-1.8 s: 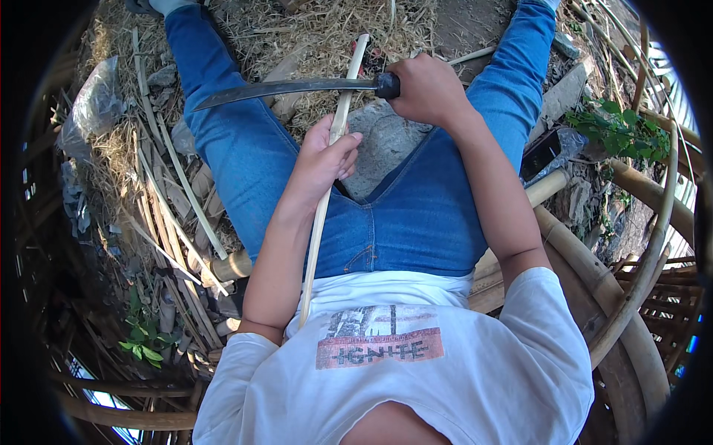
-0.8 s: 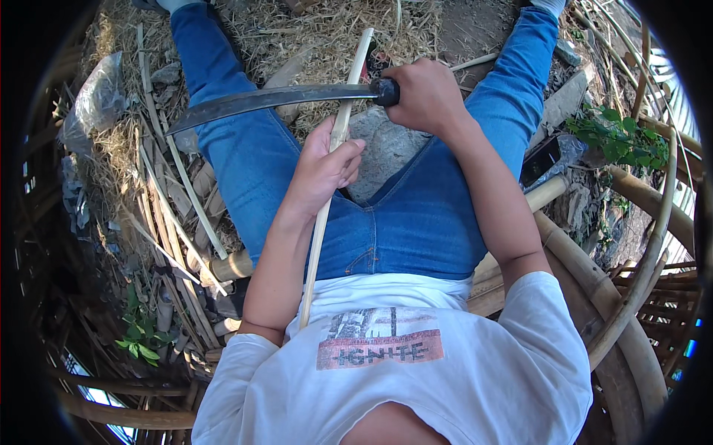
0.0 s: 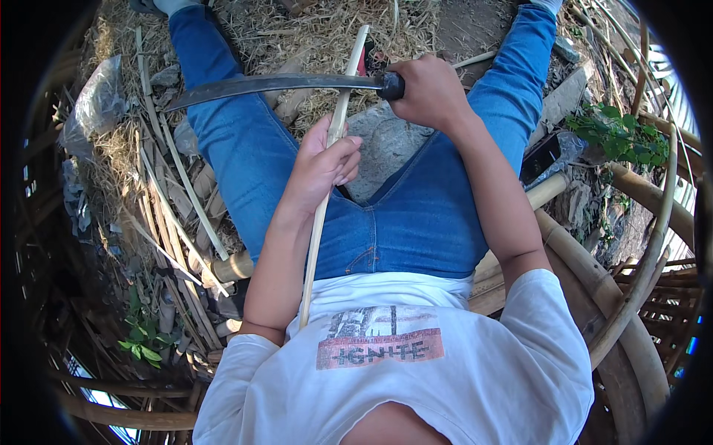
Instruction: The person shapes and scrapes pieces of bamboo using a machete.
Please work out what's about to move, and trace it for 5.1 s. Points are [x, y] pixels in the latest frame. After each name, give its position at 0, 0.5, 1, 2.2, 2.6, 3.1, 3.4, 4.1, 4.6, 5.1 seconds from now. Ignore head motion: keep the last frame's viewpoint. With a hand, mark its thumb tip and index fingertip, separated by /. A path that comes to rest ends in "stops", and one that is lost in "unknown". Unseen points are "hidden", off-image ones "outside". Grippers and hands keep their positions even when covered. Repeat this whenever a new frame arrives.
machete with black handle: [292, 81] [307, 62] [310, 61] [290, 80] [297, 65] [285, 103] [285, 87] [287, 97] [297, 98] [303, 103]
right hand: [399, 95]/[390, 80] [409, 85]/[400, 72] [410, 85]/[407, 79] [394, 94]/[386, 78] [406, 84]/[400, 67] [387, 102]/[376, 87] [392, 100]/[381, 82] [389, 104]/[384, 92] [393, 105]/[389, 96] unknown

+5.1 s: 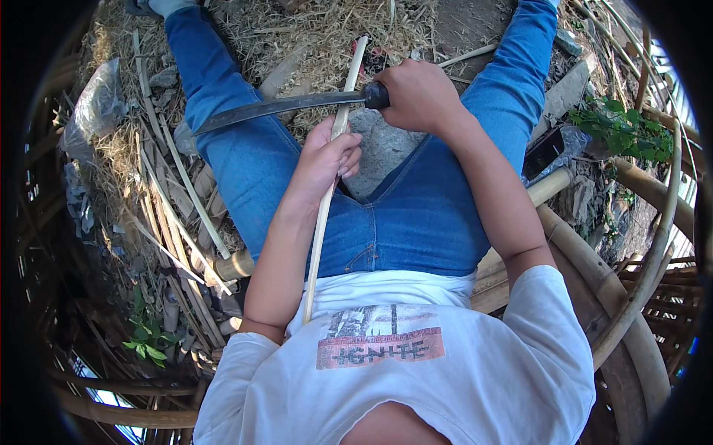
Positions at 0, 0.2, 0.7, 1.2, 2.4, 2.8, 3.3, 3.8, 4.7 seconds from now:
machete with black handle: [300, 101] [303, 103] [304, 102] [301, 83] [298, 93] [305, 93] [306, 95] [306, 96] [273, 96]

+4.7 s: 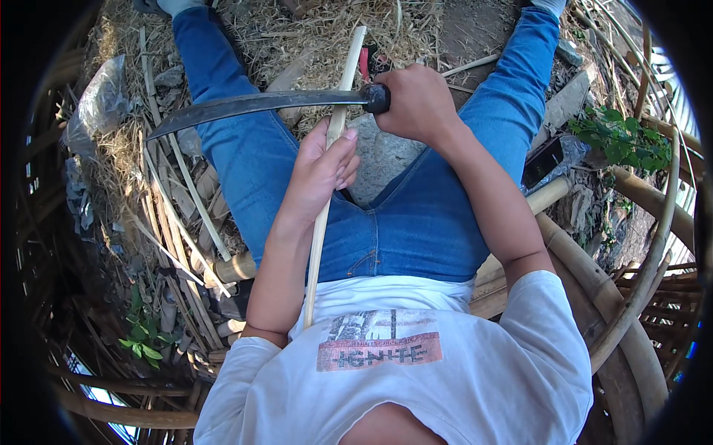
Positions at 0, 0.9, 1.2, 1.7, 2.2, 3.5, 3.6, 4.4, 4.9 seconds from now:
machete with black handle: [280, 100] [286, 102] [285, 102] [297, 80] [301, 119] [302, 108] [300, 103] stops
right hand: [386, 108]/[383, 95] [393, 108]/[384, 92] [392, 113]/[388, 100] [401, 102]/[398, 88] [397, 116]/[396, 106] [397, 111]/[391, 98] stops

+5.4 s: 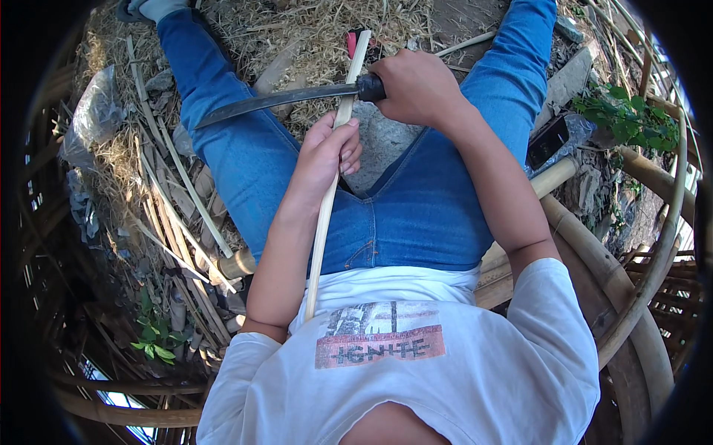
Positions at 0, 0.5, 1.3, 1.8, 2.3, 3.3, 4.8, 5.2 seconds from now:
machete with black handle: [299, 95] [293, 103] [274, 84] [278, 102] [286, 56] [284, 91] [302, 76] [294, 82]
left hand: [356, 120]/[355, 126] [353, 120]/[352, 127] [337, 115]/[340, 120] [338, 116]/[340, 121] [339, 116]/[338, 124] [350, 118]/[348, 124] [356, 124]/[356, 124] [356, 122]/[354, 127]
right hand: [391, 97]/[385, 82] [392, 102]/[382, 86] [382, 89]/[376, 74] [380, 96]/[375, 85] [394, 81]/[395, 71] [387, 92]/[379, 81] [396, 92]/[398, 80] [387, 91]/[388, 81]

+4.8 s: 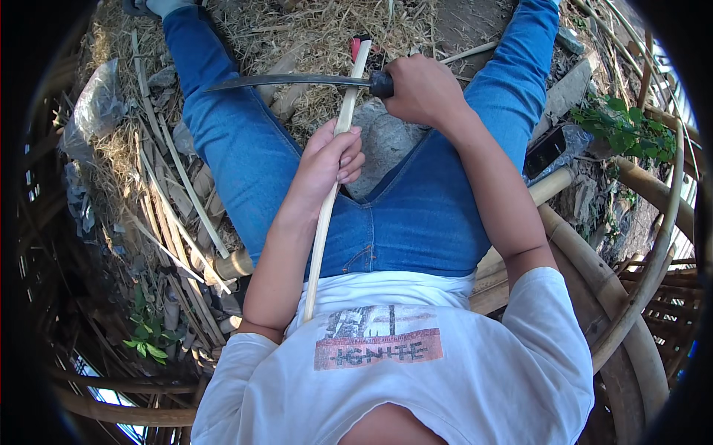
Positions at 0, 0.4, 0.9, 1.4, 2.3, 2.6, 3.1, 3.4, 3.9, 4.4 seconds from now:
machete with black handle: [305, 79] [298, 85] [279, 73] [291, 54] [282, 89] [307, 35] [292, 77] [320, 33] [298, 85] [299, 95]
long pale bamboo strip: [333, 184] [333, 182] [328, 180] [323, 177] [319, 177] [330, 177] [327, 178] [332, 178] stops
left hand: [358, 129]/[358, 129] [358, 128]/[356, 132] [353, 127]/[353, 132] [346, 122]/[345, 129] [340, 122]/[338, 131] [351, 125]/[350, 132] [349, 124]/[351, 128] [355, 126]/[356, 130] stops
right hand: [398, 99]/[400, 87] [389, 98]/[390, 88] [386, 91]/[383, 81] [396, 82]/[393, 73] [381, 95]/[377, 84] [400, 77]/[403, 70] [389, 91]/[387, 76] [397, 73]/[408, 67] [396, 97]/[394, 86] [396, 99]/[389, 87]

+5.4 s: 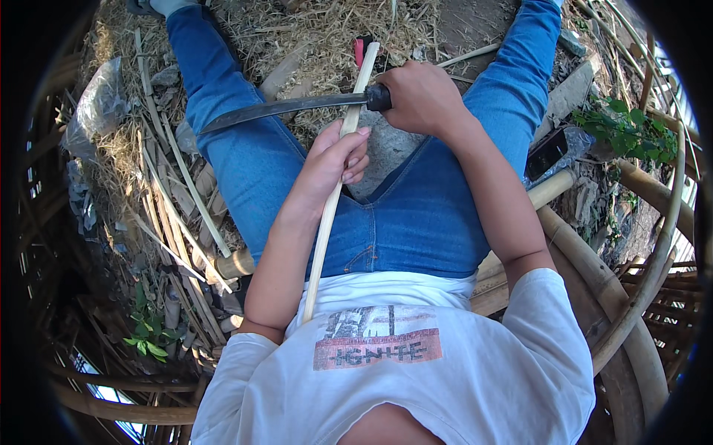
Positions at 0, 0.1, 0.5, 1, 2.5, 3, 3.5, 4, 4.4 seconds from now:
machete with black handle: [304, 103] [304, 103] [307, 102] [308, 101] [311, 93] [282, 79] [274, 89] [265, 104] [277, 58]
long pale bamboo strip: [336, 185] [337, 184] [337, 185] [338, 185] [340, 185] [328, 175] [321, 172] stops
left hand: [366, 129]/[364, 133] [366, 129]/[364, 133] [367, 130]/[365, 134] [370, 132]/[365, 135] [370, 131]/[367, 135] [348, 120]/[349, 127] [341, 119]/[341, 129] [351, 128]/[343, 130] [358, 133]/[348, 128]
right hand: [399, 105]/[394, 97] [398, 106]/[392, 96] [400, 105]/[391, 94] [401, 104]/[395, 95] [401, 104]/[400, 92] [384, 101]/[381, 86] [382, 100]/[373, 85] [378, 107]/[368, 90] [393, 91]/[386, 77]

